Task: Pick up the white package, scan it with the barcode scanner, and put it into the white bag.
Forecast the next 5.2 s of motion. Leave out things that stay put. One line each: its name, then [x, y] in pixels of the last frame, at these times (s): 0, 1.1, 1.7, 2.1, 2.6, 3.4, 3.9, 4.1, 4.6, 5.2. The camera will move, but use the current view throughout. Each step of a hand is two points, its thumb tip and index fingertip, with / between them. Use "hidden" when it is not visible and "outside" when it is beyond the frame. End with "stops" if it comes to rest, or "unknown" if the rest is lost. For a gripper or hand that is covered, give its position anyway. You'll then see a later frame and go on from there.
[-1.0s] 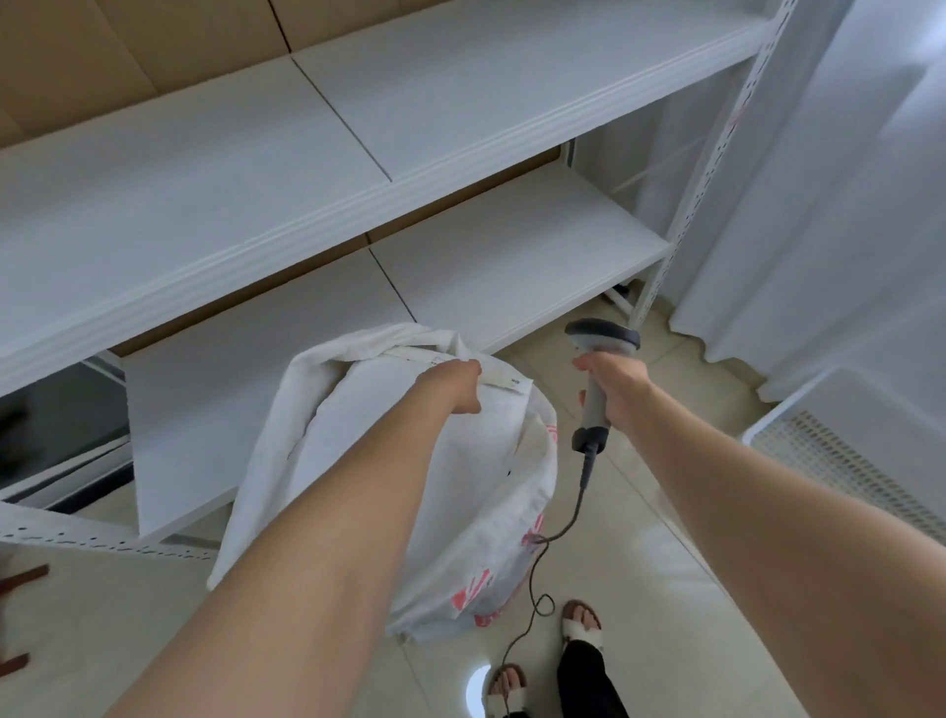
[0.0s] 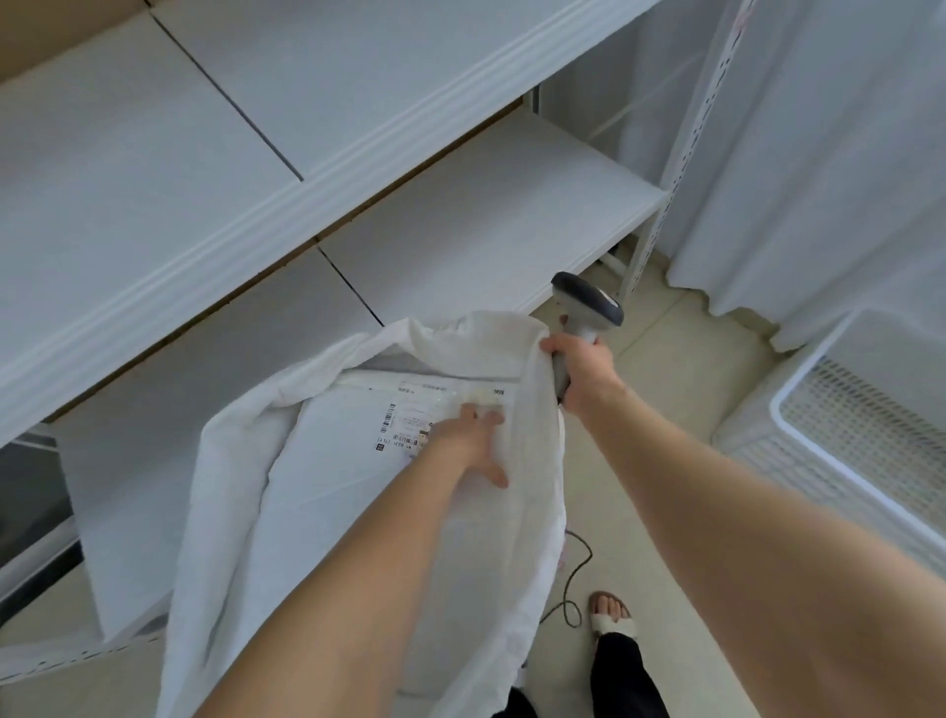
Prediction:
gray corded barcode scanner: [578, 335] [532, 565] [532, 565] [515, 530] [495, 572] [401, 553] [391, 556] [377, 562] [475, 521] [908, 429]
flat white package: [377, 496] [402, 424] stops
white woven bag with red print: [429, 555] [357, 675] [372, 651] [387, 628] [381, 618] [377, 615] [395, 562] [395, 553] [416, 601] [478, 548]
left hand: [502, 483]/[498, 416] [234, 575]/[231, 561] [331, 521]/[285, 482] [365, 563]/[341, 550] [316, 518]/[315, 515] [338, 522]/[351, 491] [370, 596]/[385, 574] [365, 602]/[370, 596] [329, 537]/[336, 531] [660, 428]/[641, 419]
right hand: [541, 346]/[557, 331] [498, 591]/[509, 585] [498, 588]/[511, 560] [484, 551]/[499, 514] [470, 582]/[484, 579] [369, 567]/[387, 554] [363, 568]/[369, 551] [353, 574]/[356, 565] [439, 541]/[445, 515] [846, 471]/[867, 458]

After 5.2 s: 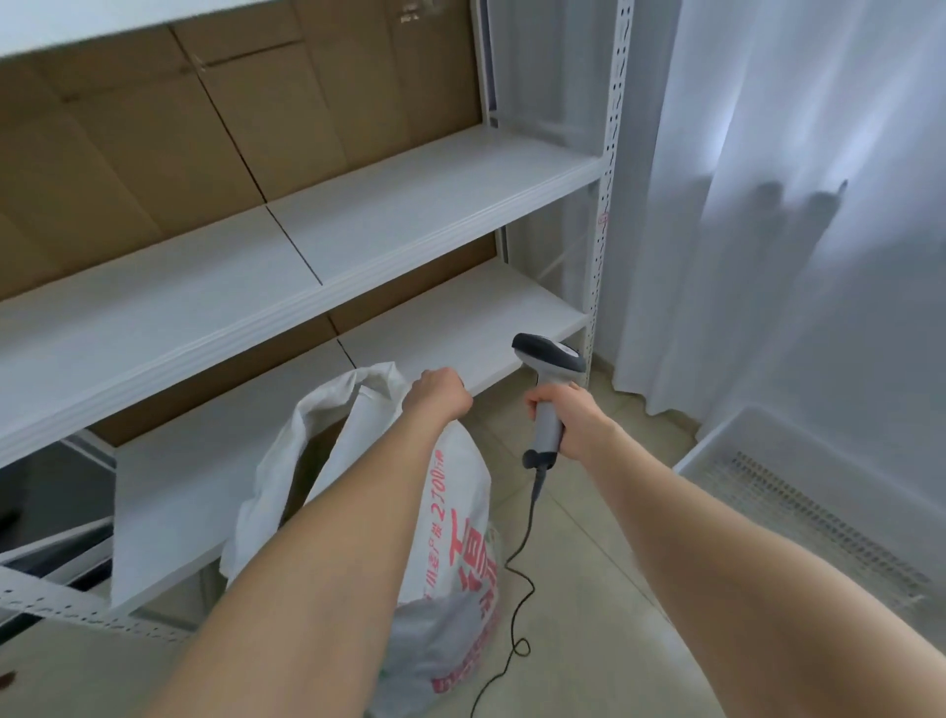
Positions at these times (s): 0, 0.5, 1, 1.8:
gray corded barcode scanner: [548, 388] [577, 303] [562, 276] [523, 296]
left hand: [458, 394]/[456, 395] [516, 321]/[515, 320] [542, 285]/[537, 290] [528, 309]/[530, 313]
right hand: [526, 408]/[535, 402] [557, 314]/[564, 308] [555, 278]/[552, 282] [526, 309]/[526, 303]

